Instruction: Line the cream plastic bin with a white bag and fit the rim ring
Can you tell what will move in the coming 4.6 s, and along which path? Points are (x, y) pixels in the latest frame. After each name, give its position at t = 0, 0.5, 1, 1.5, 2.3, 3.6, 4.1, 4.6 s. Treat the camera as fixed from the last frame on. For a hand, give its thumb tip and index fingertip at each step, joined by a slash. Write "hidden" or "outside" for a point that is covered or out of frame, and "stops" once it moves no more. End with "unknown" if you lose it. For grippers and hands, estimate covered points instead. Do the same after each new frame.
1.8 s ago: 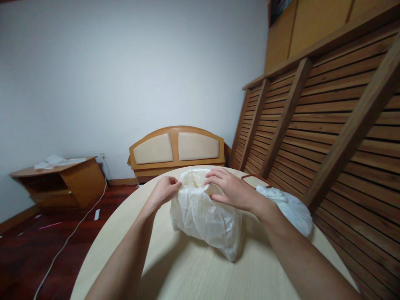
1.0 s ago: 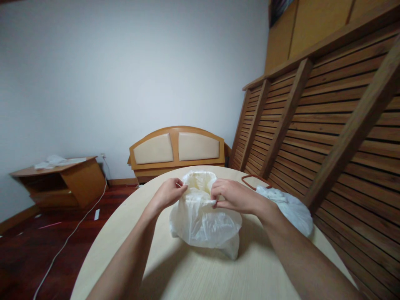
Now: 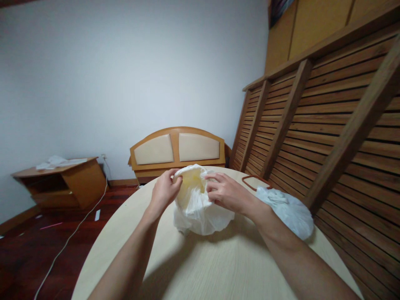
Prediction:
white plastic bag with a rolled rim: (200, 202) (201, 203) (213, 214) (209, 219) (203, 218) (209, 220) (211, 226) (212, 227)
left hand: (180, 176)/(181, 172) (180, 179)/(181, 179) (197, 186)/(194, 172) (192, 182)/(193, 182) (187, 179)/(188, 178) (197, 186)/(200, 185) stops
right hand: (208, 198)/(210, 203) (212, 183)/(211, 173) (214, 186)/(209, 186) (214, 189)/(211, 190) (202, 193)/(195, 189) unknown

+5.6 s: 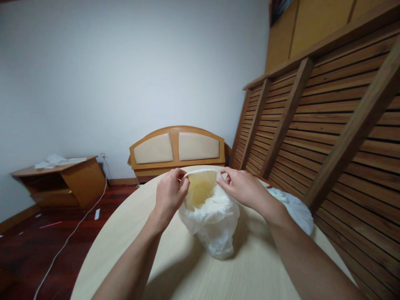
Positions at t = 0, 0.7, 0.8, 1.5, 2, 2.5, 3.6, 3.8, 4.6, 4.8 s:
white plastic bag with a rolled rim: (210, 212) (220, 223) (220, 226) (215, 249) (211, 251) (216, 249) (216, 250) (215, 249) (213, 226) (210, 217)
left hand: (186, 177)/(187, 178) (197, 186)/(196, 187) (195, 188)/(194, 192) (199, 195)/(200, 196) (202, 200)/(205, 199) (200, 200)/(198, 199) (194, 204)/(195, 205) (194, 202)/(194, 203) (192, 190)/(193, 190) (189, 186)/(188, 188)
right hand: (219, 178)/(219, 174) (216, 183)/(213, 183) (216, 185)/(214, 186) (204, 199)/(200, 198) (214, 206)/(210, 200) (211, 197)/(210, 200) (214, 200)/(213, 200) (210, 198)/(208, 198) (209, 187)/(208, 172) (215, 186)/(216, 173)

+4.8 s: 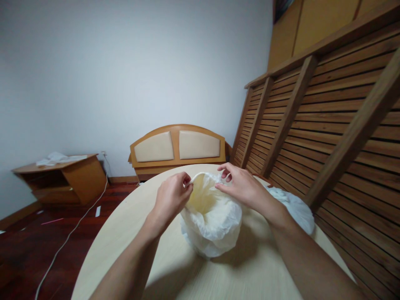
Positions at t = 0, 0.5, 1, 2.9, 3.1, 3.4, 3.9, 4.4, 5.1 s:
white plastic bag with a rolled rim: (211, 215) (210, 218) (212, 219) (216, 232) (214, 232) (218, 233) (212, 214) (219, 219) (218, 220)
left hand: (190, 184)/(189, 186) (190, 184)/(190, 185) (189, 184)/(189, 185) (198, 190)/(201, 193) (195, 188)/(198, 191) (198, 189)/(201, 191) (190, 184)/(190, 185) (193, 185)/(192, 187) (193, 185)/(193, 187)
right hand: (217, 184)/(217, 171) (217, 187)/(223, 182) (218, 187)/(223, 190) unknown

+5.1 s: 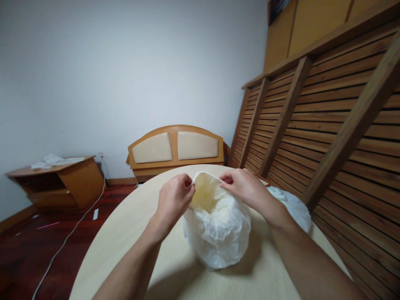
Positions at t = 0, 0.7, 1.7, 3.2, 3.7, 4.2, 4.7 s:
white plastic bag with a rolled rim: (217, 221) (225, 236) (221, 242) (216, 238) stops
left hand: (192, 186)/(191, 188) (204, 189)/(199, 184) (194, 193)/(195, 196) (197, 193)/(198, 192) stops
right hand: (220, 183)/(216, 183) (211, 186)/(208, 185) (212, 190)/(209, 192) (217, 189)/(220, 194) (218, 190)/(225, 199) (216, 188)/(213, 191) (215, 186)/(214, 181)

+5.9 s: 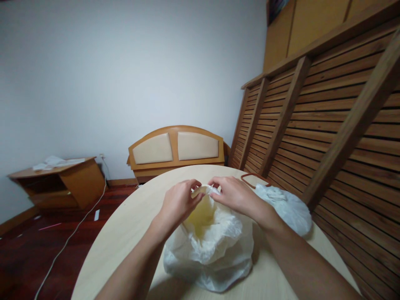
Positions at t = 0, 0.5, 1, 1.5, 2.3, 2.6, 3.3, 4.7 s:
white plastic bag with a rolled rim: (211, 238) (209, 236) (205, 236) (206, 238) (211, 246) (212, 247) (213, 247) (210, 238)
left hand: (202, 192)/(201, 189) (196, 191)/(202, 184) (188, 191)/(193, 185) (186, 192)/(191, 191) (193, 195)/(195, 196) (193, 197)/(194, 199) (193, 198)/(192, 200) (201, 190)/(202, 191)
right hand: (213, 193)/(207, 187) (208, 192)/(200, 180) (210, 200)/(207, 181) (214, 195)/(212, 193) (214, 196)/(214, 199) (222, 195)/(229, 208) (216, 195)/(217, 199) (211, 197)/(208, 190)

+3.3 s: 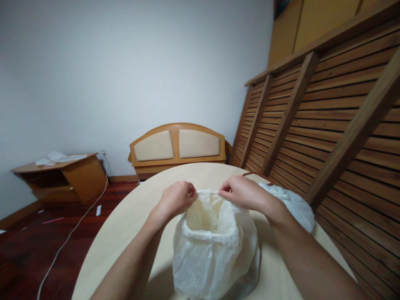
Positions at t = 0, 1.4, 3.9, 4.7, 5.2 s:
white plastic bag with a rolled rim: (214, 244) (212, 236) (210, 234) (211, 231) (213, 232)
left hand: (195, 194)/(194, 197) (203, 187)/(204, 188) (200, 193)/(198, 182) (198, 186)/(197, 184) (197, 184)/(198, 182)
right hand: (219, 192)/(220, 196) (214, 194)/(211, 187) (217, 192)/(212, 193) (215, 186)/(210, 182) (205, 207)/(201, 206)

